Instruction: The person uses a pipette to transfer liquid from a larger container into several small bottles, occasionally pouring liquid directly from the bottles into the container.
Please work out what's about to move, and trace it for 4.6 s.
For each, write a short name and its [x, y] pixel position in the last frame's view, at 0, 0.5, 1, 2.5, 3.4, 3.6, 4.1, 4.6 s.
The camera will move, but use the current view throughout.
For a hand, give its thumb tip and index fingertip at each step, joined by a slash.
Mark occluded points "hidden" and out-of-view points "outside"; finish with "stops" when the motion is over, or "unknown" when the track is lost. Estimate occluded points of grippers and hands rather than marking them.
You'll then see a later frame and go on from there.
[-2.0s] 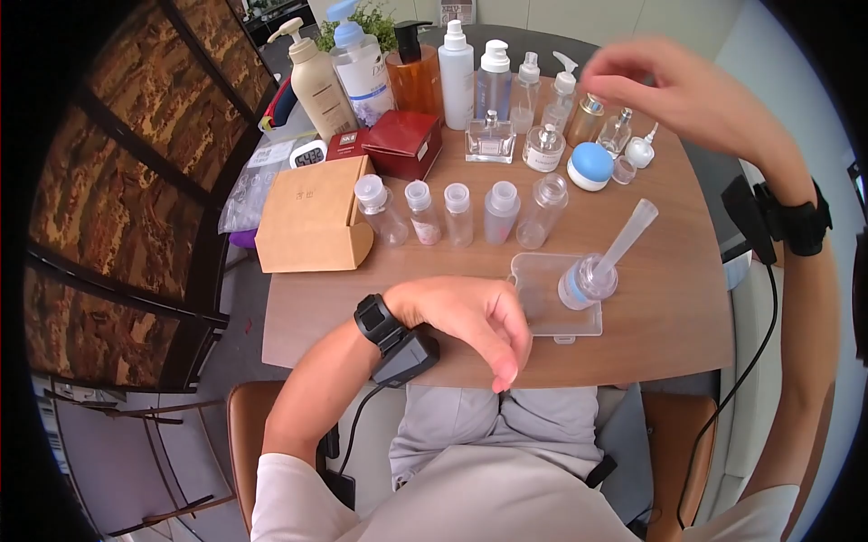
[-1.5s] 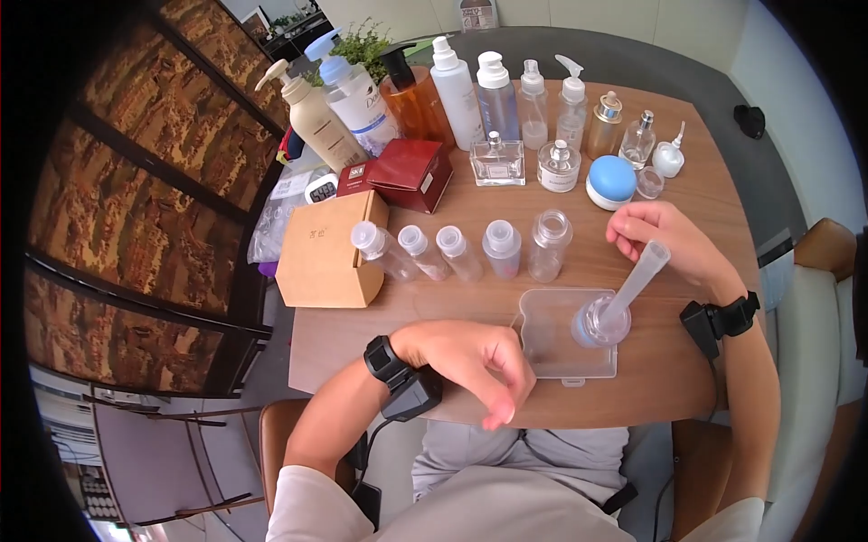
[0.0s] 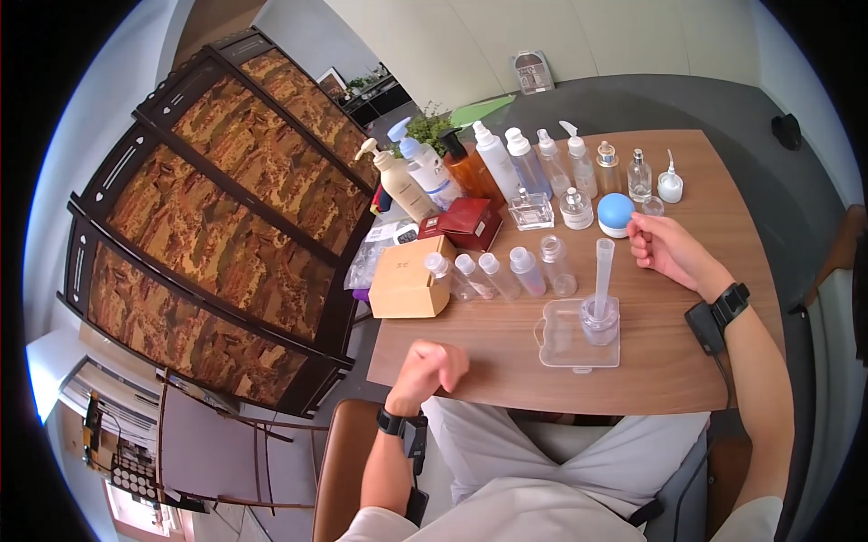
left hand: [439, 348]/[443, 385] [400, 329]/[411, 362] [402, 330]/[413, 364] stops

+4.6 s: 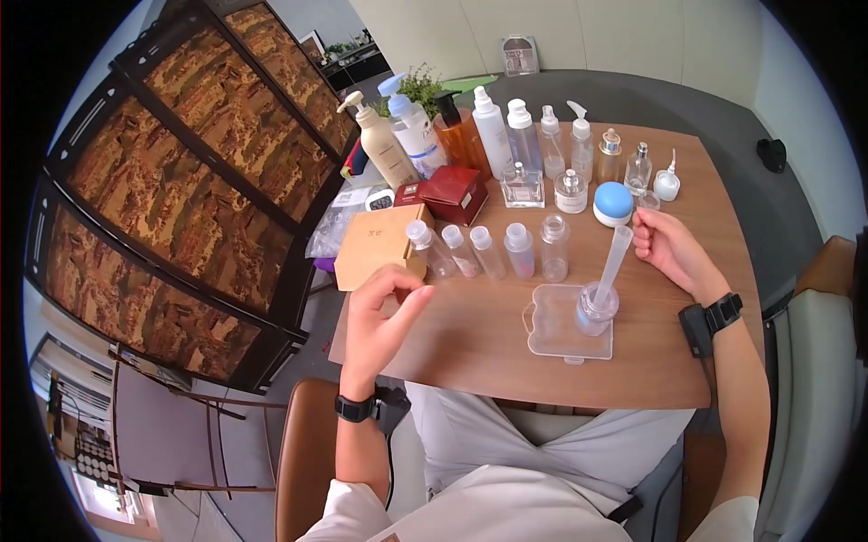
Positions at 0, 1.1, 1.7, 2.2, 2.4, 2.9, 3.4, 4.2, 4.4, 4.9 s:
small clear plastic bottle: [488, 256] [462, 283] [489, 321] [530, 333] [531, 343] [526, 317] [538, 344] [549, 362] [546, 356] [545, 354]
small translucent bottle cap: [480, 236] hidden [476, 308] [551, 320] [552, 332] [541, 288] [545, 330] [558, 352] [552, 342] hidden
left hand: [428, 290]/[419, 296] [478, 294]/[470, 268] [503, 336]/[499, 314] [515, 354]/[528, 342] [511, 365]/[524, 355] [513, 327]/[509, 312] [512, 356]/[510, 329] [516, 374]/[522, 342] [517, 368]/[522, 339] [513, 366]/[520, 343]
right hand: [643, 208]/[643, 224] [642, 211]/[642, 228] [643, 209]/[641, 225] [642, 208]/[639, 221] [641, 207]/[640, 222] [667, 183]/[679, 220] [561, 344]/[575, 320] [541, 368]/[558, 336] [541, 358]/[536, 328] [539, 367]/[532, 346]

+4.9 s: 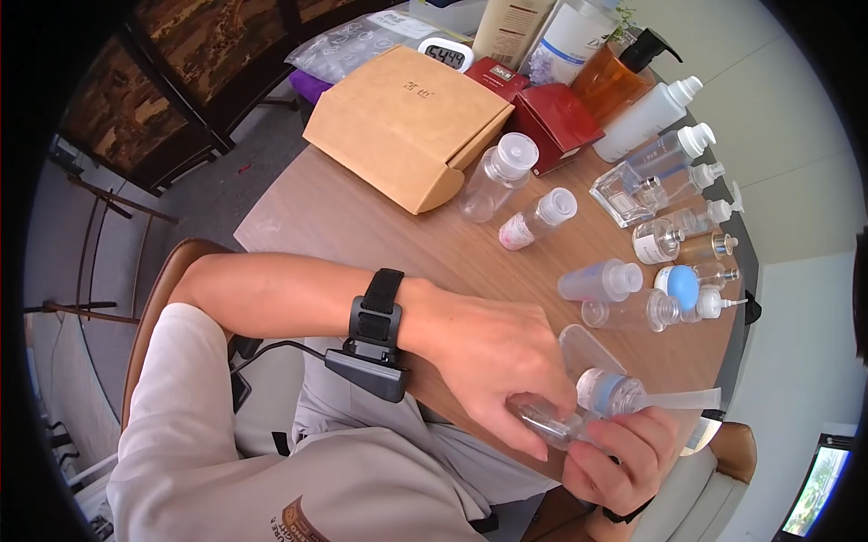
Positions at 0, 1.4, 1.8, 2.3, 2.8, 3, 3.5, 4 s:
small clear plastic bottle: [548, 420] [548, 417] [548, 418] [551, 416] [551, 415] [556, 418] [555, 412] [556, 405]
small translucent bottle cap: hidden [591, 436] [593, 439] [595, 439] [598, 439] [616, 445] [764, 419] hidden
left hand: [533, 450]/[545, 410] [529, 446]/[548, 411] [529, 445]/[550, 411] [531, 442]/[550, 407] [531, 444]/[551, 410] [534, 444]/[552, 409] [539, 439]/[552, 407] [541, 432]/[559, 403]
right hand: [554, 458]/[573, 447] [577, 446]/[598, 433] [573, 455]/[601, 441] [577, 453]/[595, 448] [578, 443]/[605, 430] [596, 455]/[620, 448] [768, 433]/[777, 413] [633, 395]/[644, 374]

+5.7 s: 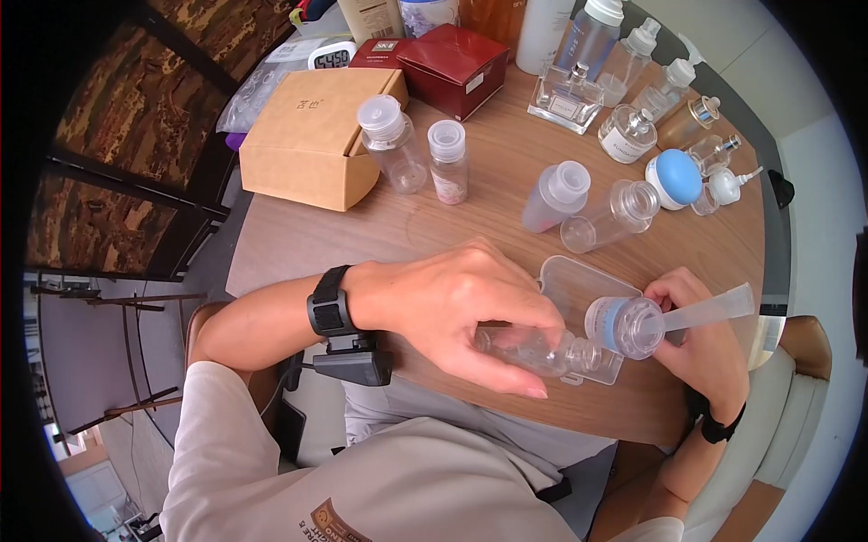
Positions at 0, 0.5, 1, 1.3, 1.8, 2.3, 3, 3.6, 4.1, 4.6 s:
translucent plastic pipette: [700, 313] [700, 313] [700, 313] [700, 313] [700, 313] [700, 313] [706, 337] [698, 351] stops
right hand: [648, 333]/[655, 306] [648, 331]/[654, 303] [647, 332]/[655, 305] [648, 332]/[654, 300] [657, 343]/[681, 287] [800, 272]/[708, 251] [785, 323]/[723, 360] [772, 369]/[703, 389] [768, 356]/[709, 386] [766, 367]/[709, 388]

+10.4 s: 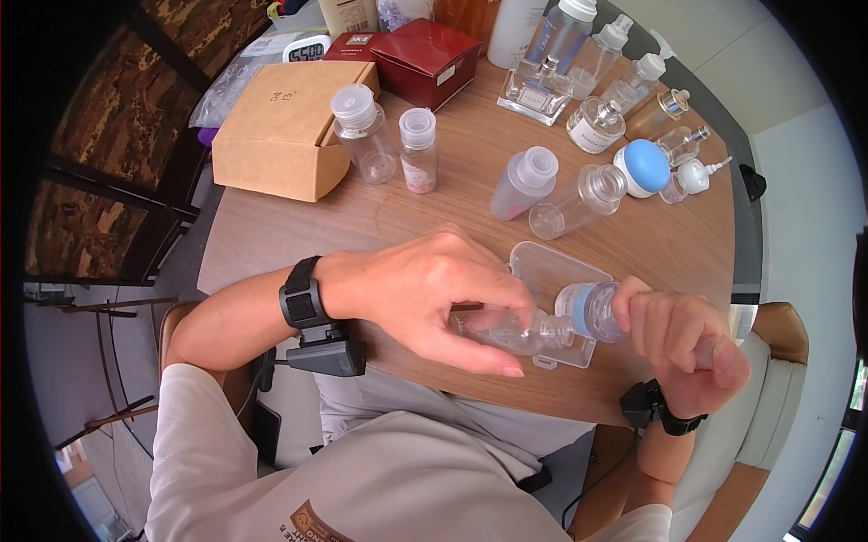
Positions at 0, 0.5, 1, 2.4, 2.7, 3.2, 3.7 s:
small clear plastic bottle: [513, 329] [512, 329] [512, 330] [504, 323] [512, 320] [503, 316] [504, 310]
translucent plastic pipette: [674, 339] [674, 339] [673, 339] [702, 295] [682, 288] [672, 286] [673, 284]
right hand: [736, 344]/[685, 370] [736, 343]/[685, 369] [736, 343]/[685, 369] [788, 260]/[763, 295] [761, 246]/[750, 279] [749, 244]/[740, 277] [744, 246]/[735, 277]

